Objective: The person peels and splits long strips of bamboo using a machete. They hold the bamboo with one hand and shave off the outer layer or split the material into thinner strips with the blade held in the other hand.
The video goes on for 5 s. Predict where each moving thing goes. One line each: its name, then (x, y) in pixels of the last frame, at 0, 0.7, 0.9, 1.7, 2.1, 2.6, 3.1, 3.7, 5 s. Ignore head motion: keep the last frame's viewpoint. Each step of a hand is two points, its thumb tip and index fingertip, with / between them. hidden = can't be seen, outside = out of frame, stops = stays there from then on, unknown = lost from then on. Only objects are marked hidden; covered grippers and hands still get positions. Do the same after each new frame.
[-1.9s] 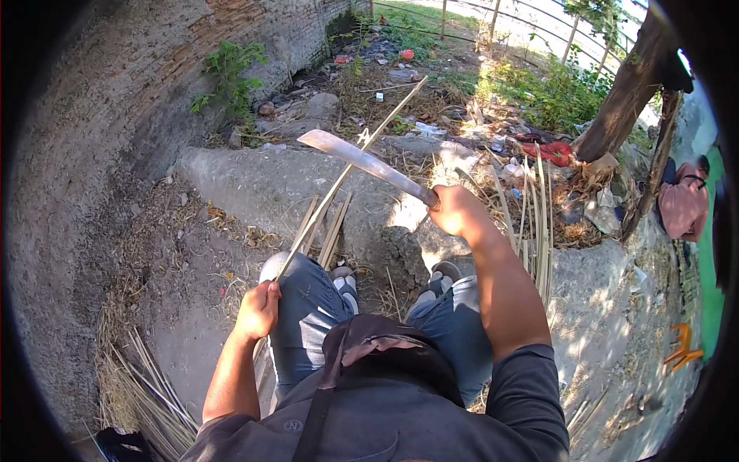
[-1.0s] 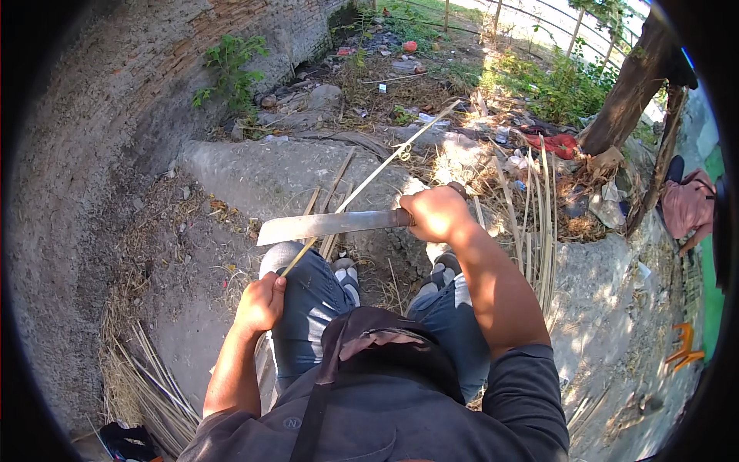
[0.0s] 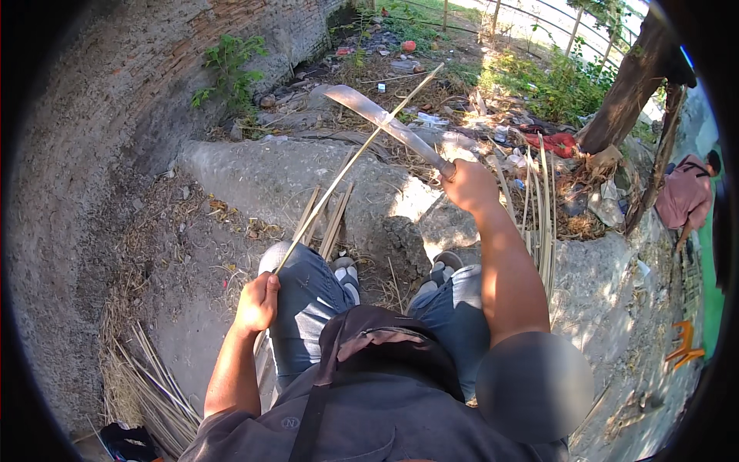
machete: (395, 128) (404, 134) (401, 136) (372, 135) (394, 113) (347, 187) (395, 114) (343, 196) (409, 107)
long thin bamboo strip: (334, 187) (338, 189) (336, 190) (328, 188) (327, 183) (332, 175) (319, 180) (327, 179) (327, 184)
right hand: (445, 179)/(454, 173) (457, 188)/(469, 183) (452, 196)/(464, 186) (438, 178)/(444, 171) (448, 168)/(457, 167) (427, 191)/(432, 182) (450, 169)/(460, 166) (426, 197)/(429, 189) (461, 171)/(468, 168)

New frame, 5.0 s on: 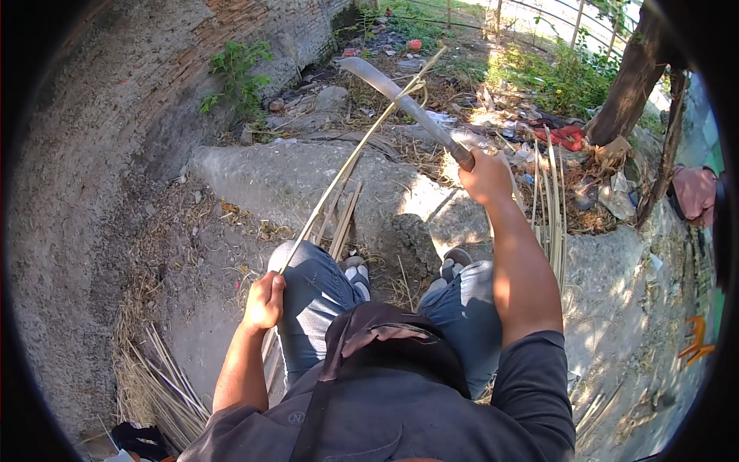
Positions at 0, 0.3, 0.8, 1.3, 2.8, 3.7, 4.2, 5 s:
machete: (410, 105) (420, 101) (343, 203) (426, 101) (346, 206) (418, 90) (421, 93) (407, 127)
left hand: (280, 274)/(282, 285) (279, 273)/(283, 286) (279, 274)/(283, 286) (283, 275)/(284, 284) (281, 271)/(282, 285) (275, 271)/(280, 286) (277, 270)/(282, 285) (258, 301)/(259, 315)
right hand: (465, 166)/(473, 164) (456, 174)/(463, 173) (424, 193)/(427, 182) (464, 174)/(471, 175) (426, 202)/(426, 194) (467, 161)/(474, 159) (458, 173)/(463, 171) (459, 184)/(461, 183)

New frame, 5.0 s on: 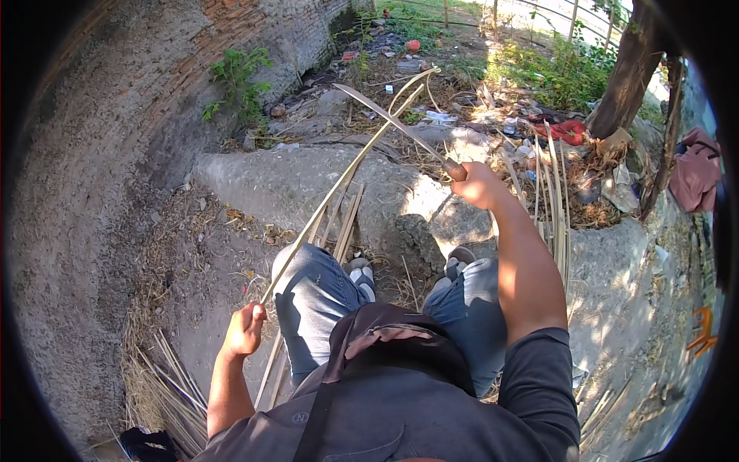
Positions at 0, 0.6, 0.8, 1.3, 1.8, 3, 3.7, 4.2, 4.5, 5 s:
machete: (404, 128) (419, 117) (406, 133) (350, 201) (407, 123) (408, 109) (349, 184) (414, 114) (404, 109) (421, 113)
long thin bamboo strip: (327, 200) (342, 213) (336, 219) (342, 223) (334, 222) (324, 207) (327, 202) (313, 203) (312, 195) (324, 197)
left hand: (262, 303)/(263, 317) (266, 309)/(265, 320) (264, 316)/(263, 327) (268, 310)/(269, 321) (261, 319)/(262, 331) (260, 313)/(260, 330) (273, 307)/(274, 324) (256, 313)/(258, 330) (260, 313)/(263, 332) (264, 311)/(268, 330)
right hand: (458, 183)/(460, 182) (467, 171)/(472, 168) (459, 187)/(462, 185) (432, 195)/(435, 184) (461, 175)/(467, 171) (451, 163)/(460, 160) (431, 190)/(427, 163) (472, 165)/(481, 162) (461, 166)/(472, 163) (476, 166)/(489, 162)

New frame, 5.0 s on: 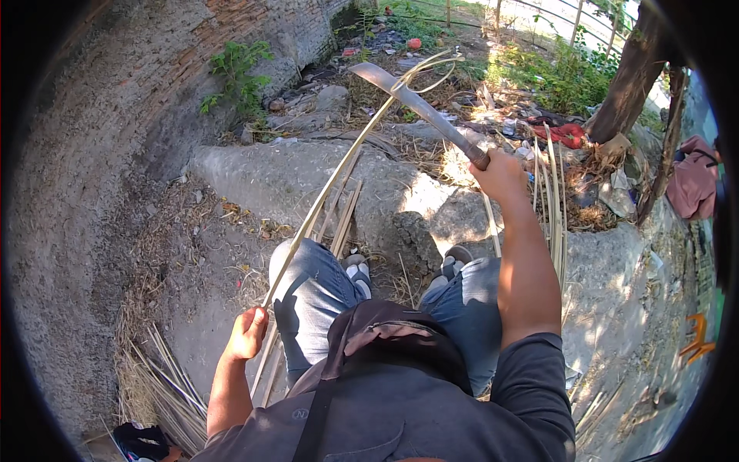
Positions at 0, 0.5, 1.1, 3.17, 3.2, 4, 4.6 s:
machete: (425, 111) (400, 109) (410, 118) (478, 119) (476, 118) (494, 112) (535, 125)
long thin bamboo strip: (324, 192) (312, 187) (317, 205) (269, 188) (269, 187) (294, 231) (312, 234)
left hand: (261, 305)/(264, 325) (261, 295)/(266, 316) (245, 305)/(246, 323) (228, 313)/(235, 334) (229, 311)/(236, 331) (253, 310)/(249, 319) (277, 328)/(276, 331)
right hand: (478, 165)/(490, 162) (455, 166)/(465, 163) (463, 169)/(470, 168) (486, 173)/(492, 177) (485, 172)/(491, 175) (489, 159)/(496, 166) (522, 155)/(526, 162)

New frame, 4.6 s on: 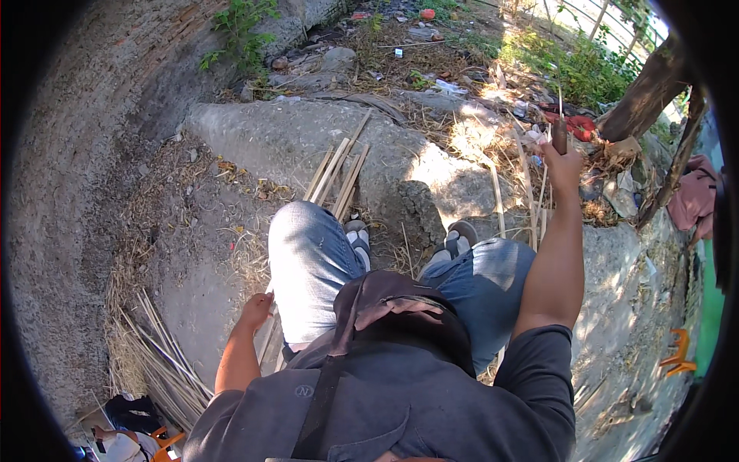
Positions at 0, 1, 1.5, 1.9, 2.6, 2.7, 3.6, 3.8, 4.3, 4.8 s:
machete: (560, 113) (547, 285) (555, 283) (541, 269) (550, 281) (552, 280) (543, 268) (551, 266) (548, 257) (551, 230)
left hand: (271, 294)/(271, 297) (272, 302)/(274, 309) (269, 327)/(275, 336) (271, 317)/(277, 327) (271, 319)/(275, 330) (272, 318)/(277, 329) (279, 319)/(281, 329) (274, 316)/(278, 327) (276, 318)/(277, 329) (271, 325)/(274, 330)
right hand: (543, 140)/(546, 147) (531, 324)/(538, 327) (540, 327)/(543, 328) (537, 321)/(542, 321) (536, 322)/(544, 321) (539, 322)/(544, 321) (533, 317)/(538, 318) (541, 314)/(546, 313) (541, 303)/(547, 304) (546, 276)/(552, 276)

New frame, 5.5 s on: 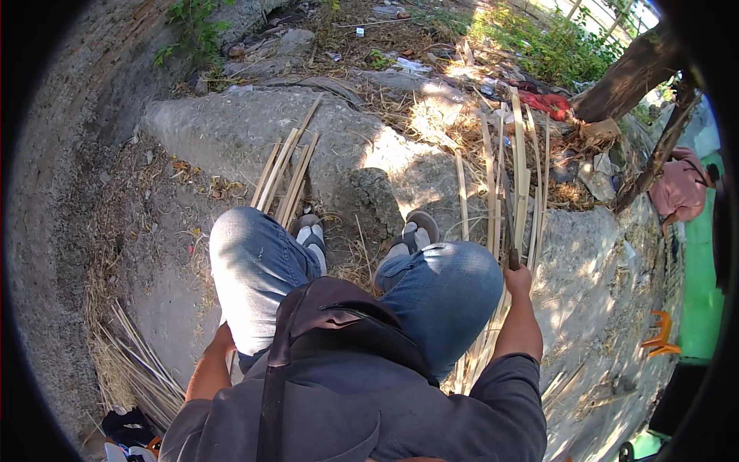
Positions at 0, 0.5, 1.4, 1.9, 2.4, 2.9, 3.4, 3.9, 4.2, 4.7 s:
machete: (510, 219) (520, 230) (516, 239) (516, 228) (587, 208) (598, 158) (506, 174) (474, 165) (580, 73) (307, 113)
long pale bamboo strip: hidden hidden (529, 281) (540, 273) (602, 266) (633, 224) (559, 218) (480, 199) (348, 137) (279, 157)
left hand: (244, 317)/(247, 312) (243, 325)/(248, 332) (245, 326)/(249, 335) (196, 281)/(205, 282) (175, 230)/(187, 223) (265, 217)/(277, 205) (330, 189)/(319, 146) (278, 140)/(284, 121) (208, 202)/(202, 185) (218, 300)/(209, 308)
right hand: (510, 270)/(515, 267) (521, 282)/(526, 279) (509, 289)/(518, 290) (532, 291)/(537, 284) (596, 278)/(601, 275) (631, 238)/(636, 230) (579, 244)/(583, 232) (580, 259)/(583, 238) (609, 203)/(612, 190) (409, 171)/(422, 162)

